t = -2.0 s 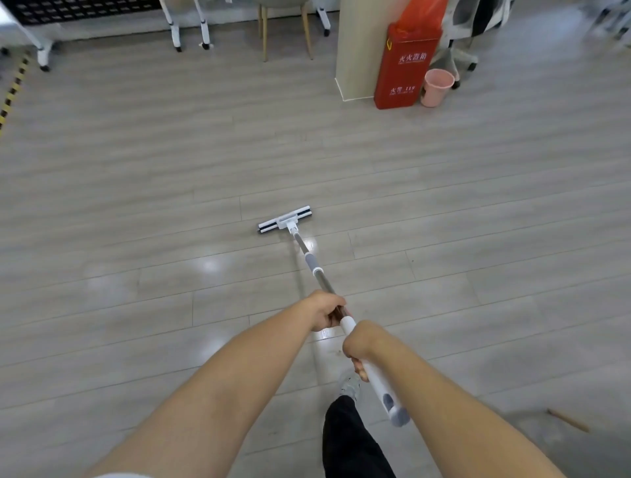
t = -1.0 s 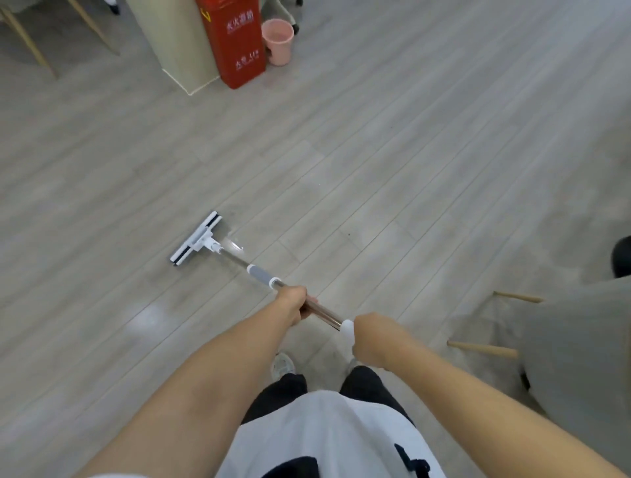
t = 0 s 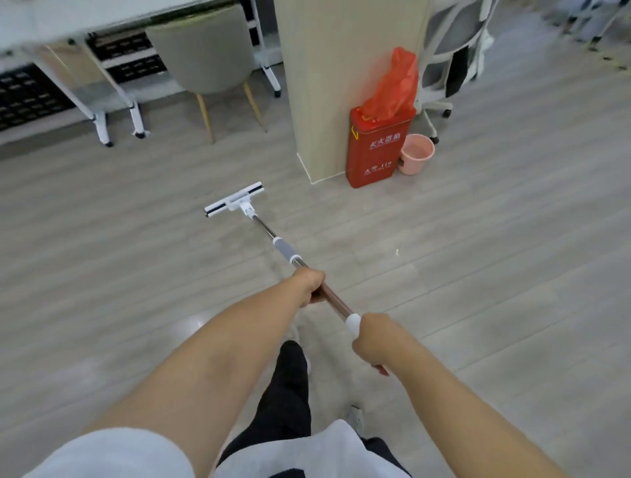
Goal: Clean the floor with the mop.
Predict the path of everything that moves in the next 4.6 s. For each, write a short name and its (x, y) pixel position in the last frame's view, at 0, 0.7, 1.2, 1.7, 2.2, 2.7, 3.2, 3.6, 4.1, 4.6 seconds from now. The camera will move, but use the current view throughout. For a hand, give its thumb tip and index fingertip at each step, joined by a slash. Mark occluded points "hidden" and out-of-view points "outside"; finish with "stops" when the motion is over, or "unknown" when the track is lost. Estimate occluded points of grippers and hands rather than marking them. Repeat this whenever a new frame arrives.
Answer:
white flat mop with metal handle: (285, 249) (236, 120) (208, 83) (184, 94) (186, 125) (207, 185) (198, 169) (194, 159) (220, 187) (238, 227)
left hand: (320, 280)/(321, 279) (270, 152)/(270, 153) (236, 115)/(235, 112) (208, 120)/(207, 121) (210, 157)/(210, 160) (237, 213)/(235, 215) (226, 200)/(227, 203) (218, 189)/(219, 190) (248, 218)/(246, 215) (268, 263)/(264, 255)
right hand: (373, 340)/(367, 343) (286, 147)/(281, 146) (236, 100)/(232, 100) (194, 115)/(196, 118) (192, 167)/(198, 171) (223, 234)/(224, 235) (211, 216)/(215, 219) (206, 205)/(208, 206) (240, 239)/(242, 243) (266, 293)/(269, 293)

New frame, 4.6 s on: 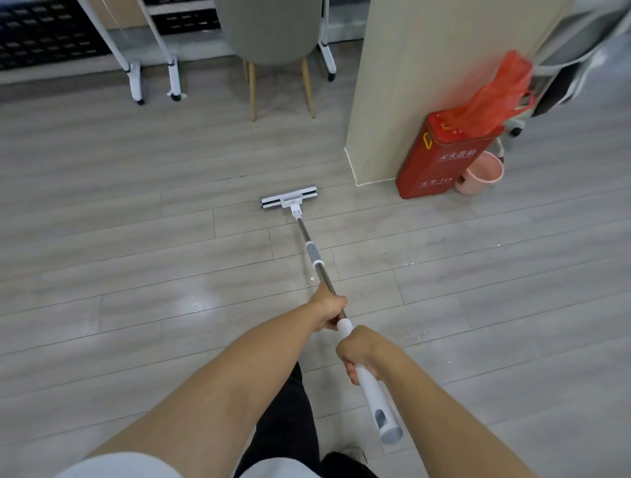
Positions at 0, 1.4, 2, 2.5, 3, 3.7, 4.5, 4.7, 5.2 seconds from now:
white flat mop with metal handle: (314, 253) (304, 226) (341, 389) (309, 290) (258, 221) (310, 316) outside (398, 448) (378, 366)
left hand: (342, 303)/(336, 290) (328, 272)/(322, 262) (376, 443)/(369, 429) (336, 335)/(332, 331) (274, 262)/(274, 258) (337, 365)/(329, 345) outside outside (400, 402)/(401, 403)
right hand: (350, 356)/(348, 351) (329, 314)/(329, 313) outside (345, 402)/(340, 389) (262, 302)/(263, 296) (343, 434)/(340, 427) outside outside outside

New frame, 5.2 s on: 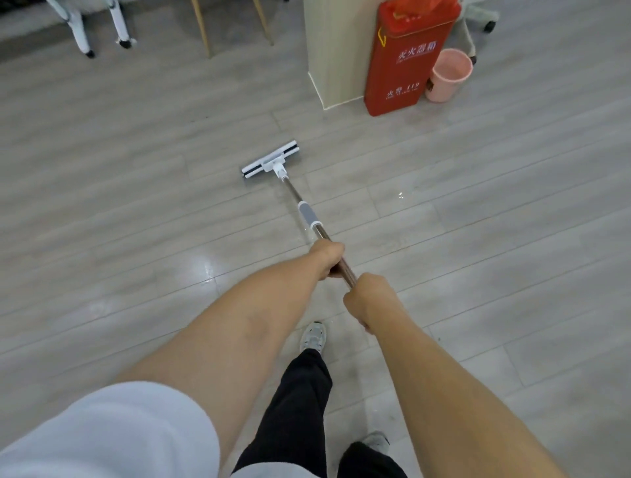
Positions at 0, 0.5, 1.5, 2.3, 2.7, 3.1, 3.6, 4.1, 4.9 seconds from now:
white flat mop with metal handle: (309, 214) (255, 125) (298, 237) (358, 385) (320, 310) (334, 314) outside outside (356, 475)
left hand: (338, 250)/(340, 252) (283, 160)/(282, 162) (325, 281)/(322, 280) (389, 433)/(386, 427) (346, 353)/(345, 347) (362, 357)/(360, 351) outside outside outside
right hand: (358, 296)/(356, 298) (279, 171)/(275, 175) (326, 324)/(324, 335) outside (355, 413)/(351, 418) (375, 415)/(371, 404) outside outside outside

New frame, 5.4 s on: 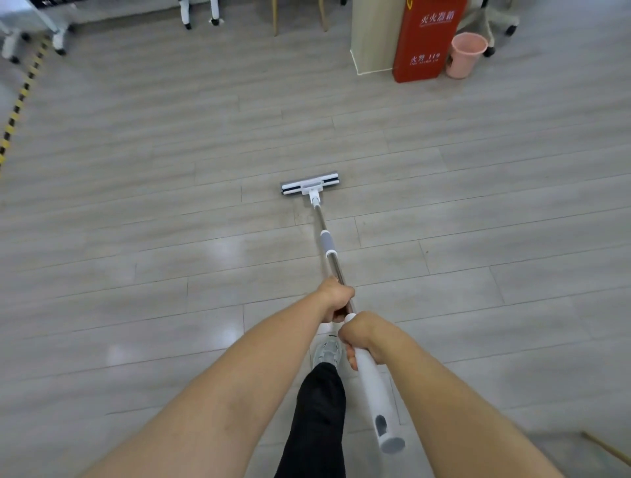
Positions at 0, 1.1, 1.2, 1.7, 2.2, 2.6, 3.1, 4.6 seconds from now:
white flat mop with metal handle: (328, 242) (301, 272) (296, 255) (296, 286) outside outside (327, 463) outside
left hand: (349, 294)/(350, 289) (329, 324)/(328, 318) (321, 305)/(320, 300) (318, 341)/(317, 329) outside outside outside outside
right hand: (351, 341)/(344, 350) (326, 384)/(321, 382) (314, 357)/(312, 353) (310, 402)/(309, 396) outside outside outside outside

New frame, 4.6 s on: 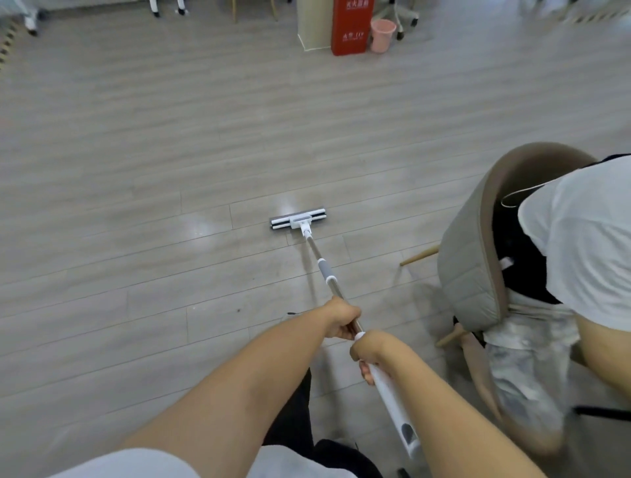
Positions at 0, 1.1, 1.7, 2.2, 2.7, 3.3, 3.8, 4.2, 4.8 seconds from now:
white flat mop with metal handle: (325, 270) (332, 139) (357, 30) outside outside outside outside outside outside
left hand: (358, 314)/(354, 314) (352, 172)/(350, 169) (375, 59)/(372, 56) (347, 10)/(345, 10) outside outside outside outside outside
right hand: (360, 356)/(360, 362) (362, 174)/(366, 191) (390, 57)/(394, 58) (356, 1)/(359, 3) outside outside outside outside outside

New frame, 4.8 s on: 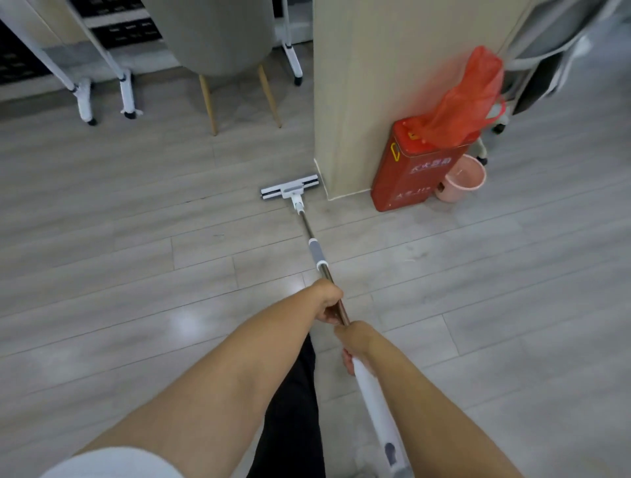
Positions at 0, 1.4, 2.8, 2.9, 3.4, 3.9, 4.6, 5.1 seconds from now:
white flat mop with metal handle: (317, 252) (315, 198) (324, 220) (333, 239) (399, 394) (414, 401) (375, 325) outside
left hand: (337, 299)/(340, 304) (336, 234)/(337, 239) (345, 256)/(342, 258) (354, 275)/(350, 275) (424, 431)/(415, 420) (441, 445)/(427, 431) (395, 367)/(378, 354) outside
right hand: (338, 330)/(339, 350) (343, 262)/(341, 271) (347, 276)/(349, 297) (359, 299)/(361, 320) outside outside (410, 422)/(411, 449) outside

